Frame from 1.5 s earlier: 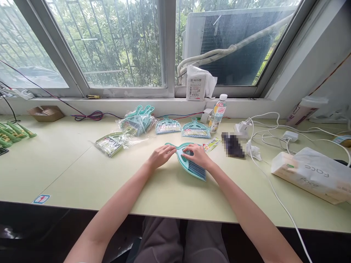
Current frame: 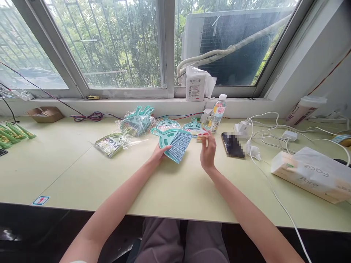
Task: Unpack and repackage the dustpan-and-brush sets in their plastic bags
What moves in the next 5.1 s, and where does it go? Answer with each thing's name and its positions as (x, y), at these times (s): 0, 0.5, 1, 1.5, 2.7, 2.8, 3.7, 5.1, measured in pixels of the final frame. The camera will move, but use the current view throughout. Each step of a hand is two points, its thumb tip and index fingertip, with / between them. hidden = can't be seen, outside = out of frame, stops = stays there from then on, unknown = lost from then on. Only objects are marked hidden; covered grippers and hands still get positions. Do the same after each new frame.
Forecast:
teal dustpan: (173, 143) (171, 140) (174, 141) (181, 142) (177, 145) (179, 144) (185, 143) (183, 135)
teal hand brush with blue bristles: (174, 142) (171, 140) (174, 139) (180, 141) (176, 144) (179, 143) (185, 141) (183, 134)
colorful paper label: (205, 135) (180, 143) (182, 145) (187, 145) (184, 147) (186, 146) (192, 143) (192, 139)
clear plastic bag: (134, 142) (134, 142) (134, 142) (134, 142) (158, 127) (159, 126) (163, 128) (185, 126)
left hand: (172, 145)/(170, 141) (177, 151)/(173, 139) (177, 152)/(174, 140) (156, 138)/(155, 132) (150, 144)/(157, 135) (151, 144)/(158, 135) (154, 144)/(164, 136) (160, 137)/(150, 125)
right hand: (204, 138)/(200, 132) (178, 151)/(179, 140) (182, 147)/(188, 137) (187, 148)/(188, 145) (184, 150)/(184, 146) (186, 149)/(187, 146) (191, 146)/(192, 144) (191, 143)/(192, 140)

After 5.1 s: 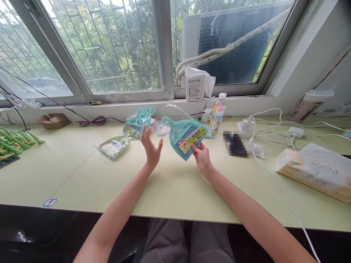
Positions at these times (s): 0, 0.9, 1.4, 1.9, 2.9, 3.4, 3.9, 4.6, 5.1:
clear plastic bag: (183, 127) (185, 131) (184, 131) (185, 126) (186, 127) (190, 128) (188, 132) (190, 131) (185, 132)
left hand: (161, 139)/(151, 127) (183, 151)/(177, 140) (184, 152)/(164, 138) (184, 153)/(163, 133) (181, 152)/(162, 132) (184, 151)/(175, 133) (175, 150)/(182, 150) (183, 152)/(188, 148) (178, 144)/(178, 142)
right hand: (192, 143)/(193, 141) (190, 145)/(192, 142) (190, 146)/(192, 142) (197, 139)/(198, 137) (190, 145)/(196, 138) (193, 143)/(201, 140) (189, 146)/(198, 141) (192, 144)/(200, 140) (187, 147)/(195, 143)

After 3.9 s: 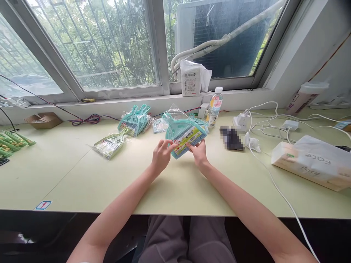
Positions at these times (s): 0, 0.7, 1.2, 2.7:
teal dustpan: (183, 134) (185, 130) (181, 132) (175, 131)
teal hand brush with blue bristles: (183, 133) (185, 130) (181, 132) (175, 131)
clear plastic bag: (183, 128) (185, 127) (181, 128) (175, 128)
left hand: (171, 147)/(178, 146) (178, 149)/(183, 145) (174, 141)/(174, 138) (172, 145)/(169, 133)

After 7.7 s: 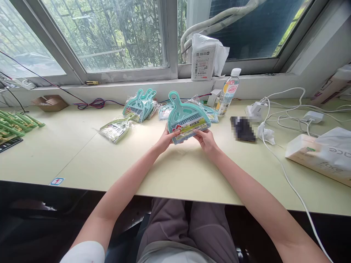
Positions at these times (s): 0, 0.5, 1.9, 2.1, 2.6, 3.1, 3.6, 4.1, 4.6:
teal dustpan: (186, 120) (175, 119) (183, 121) (185, 121) (186, 122) (192, 119) (186, 121) (195, 120) (201, 111)
teal hand brush with blue bristles: (185, 118) (175, 117) (183, 120) (184, 121) (186, 122) (192, 118) (186, 119) (195, 119) (201, 109)
colorful paper label: (189, 128) (180, 125) (186, 128) (187, 129) (187, 130) (191, 127) (186, 128) (194, 126) (200, 117)
clear plastic bag: (186, 123) (176, 123) (184, 124) (185, 124) (186, 125) (192, 121) (186, 123) (195, 122) (201, 113)
left hand: (181, 132)/(175, 120) (171, 127)/(170, 123) (180, 138)/(180, 128) (180, 140)/(181, 129) (180, 135)/(171, 119) (178, 130)/(181, 132) (172, 129)/(167, 118) (170, 128)/(167, 120) (169, 133)/(174, 131)
right hand: (193, 129)/(196, 126) (201, 123)/(197, 124) (203, 125)/(200, 128) (204, 124)/(201, 126) (199, 128)/(199, 125) (202, 127)/(202, 125) (198, 127)/(198, 125) (202, 127)/(207, 123) (207, 116)/(214, 112)

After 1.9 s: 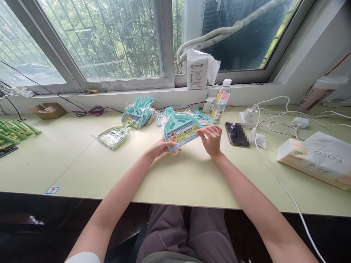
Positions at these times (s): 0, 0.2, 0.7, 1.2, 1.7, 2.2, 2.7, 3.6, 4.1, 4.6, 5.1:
teal dustpan: (180, 128) (182, 128) (183, 129) (188, 126) (183, 127) (191, 126) (197, 117) (196, 118) (198, 117) (196, 117) (195, 117)
teal hand brush with blue bristles: (180, 126) (181, 127) (183, 128) (188, 125) (183, 126) (191, 126) (197, 116) (196, 116) (198, 116) (196, 117) (195, 116)
colorful paper label: (183, 134) (184, 135) (184, 136) (188, 133) (183, 134) (191, 132) (197, 123) stops
clear plastic bag: (181, 131) (182, 131) (183, 131) (188, 128) (183, 129) (191, 129) (197, 119) stops
teal dustpan: (161, 119) (161, 119) (161, 119) (161, 119) (161, 119) (161, 119) (161, 119) (167, 115) (165, 121) (155, 137) (161, 139)
teal hand brush with blue bristles: (162, 118) (162, 118) (162, 118) (162, 118) (162, 118) (162, 118) (162, 118) (167, 114) (165, 120) (156, 136) (161, 137)
colorful paper label: hidden hidden (164, 121) (164, 121) (164, 121) (164, 121) (164, 121) (171, 119) (166, 126) (154, 144) (163, 144)
clear plastic bag: (161, 120) (161, 120) (161, 120) (161, 120) (161, 120) (161, 120) (161, 120) (167, 117) (165, 123) (155, 140) (162, 141)
left hand: (177, 144)/(178, 134) (178, 145)/(178, 135) (177, 141)/(169, 126) (175, 136)/(178, 138) (170, 135)/(164, 125) (168, 135)/(165, 126) (167, 139)/(172, 138) (169, 128)/(172, 121) (158, 133)/(160, 133) (147, 135)/(139, 129) (154, 135)/(147, 138)
right hand: (199, 131)/(197, 133) (200, 130)/(198, 132) (195, 134)/(195, 131) (198, 133)/(199, 131) (195, 133)/(194, 131) (199, 133)/(203, 129) (203, 122)/(210, 118) (196, 138)/(190, 136) (193, 134)/(192, 126) (188, 131)/(187, 125) (184, 128)/(184, 123)

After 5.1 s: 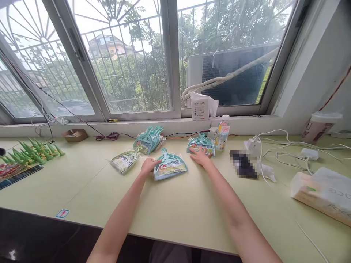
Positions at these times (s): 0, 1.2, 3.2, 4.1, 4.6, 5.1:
teal dustpan: (169, 166) (177, 155) (187, 174) (186, 173) (181, 172) (181, 172)
teal hand brush with blue bristles: (169, 164) (176, 154) (186, 172) (218, 169) (212, 177) (215, 178)
colorful paper label: (171, 170) (182, 161) (211, 170) stops
clear plastic bag: (169, 167) (179, 156) (164, 158) (164, 158) (162, 149) (165, 149)
left hand: (162, 161)/(156, 164) (168, 158)/(167, 150) (178, 161)/(182, 164) (176, 160)/(180, 165) (168, 163)/(169, 164) (170, 163)/(164, 170)
right hand: (191, 155)/(191, 150) (188, 167)/(186, 169) (217, 155)/(223, 148) (218, 151)/(215, 160) (213, 164)/(214, 168) (211, 169)/(214, 169)

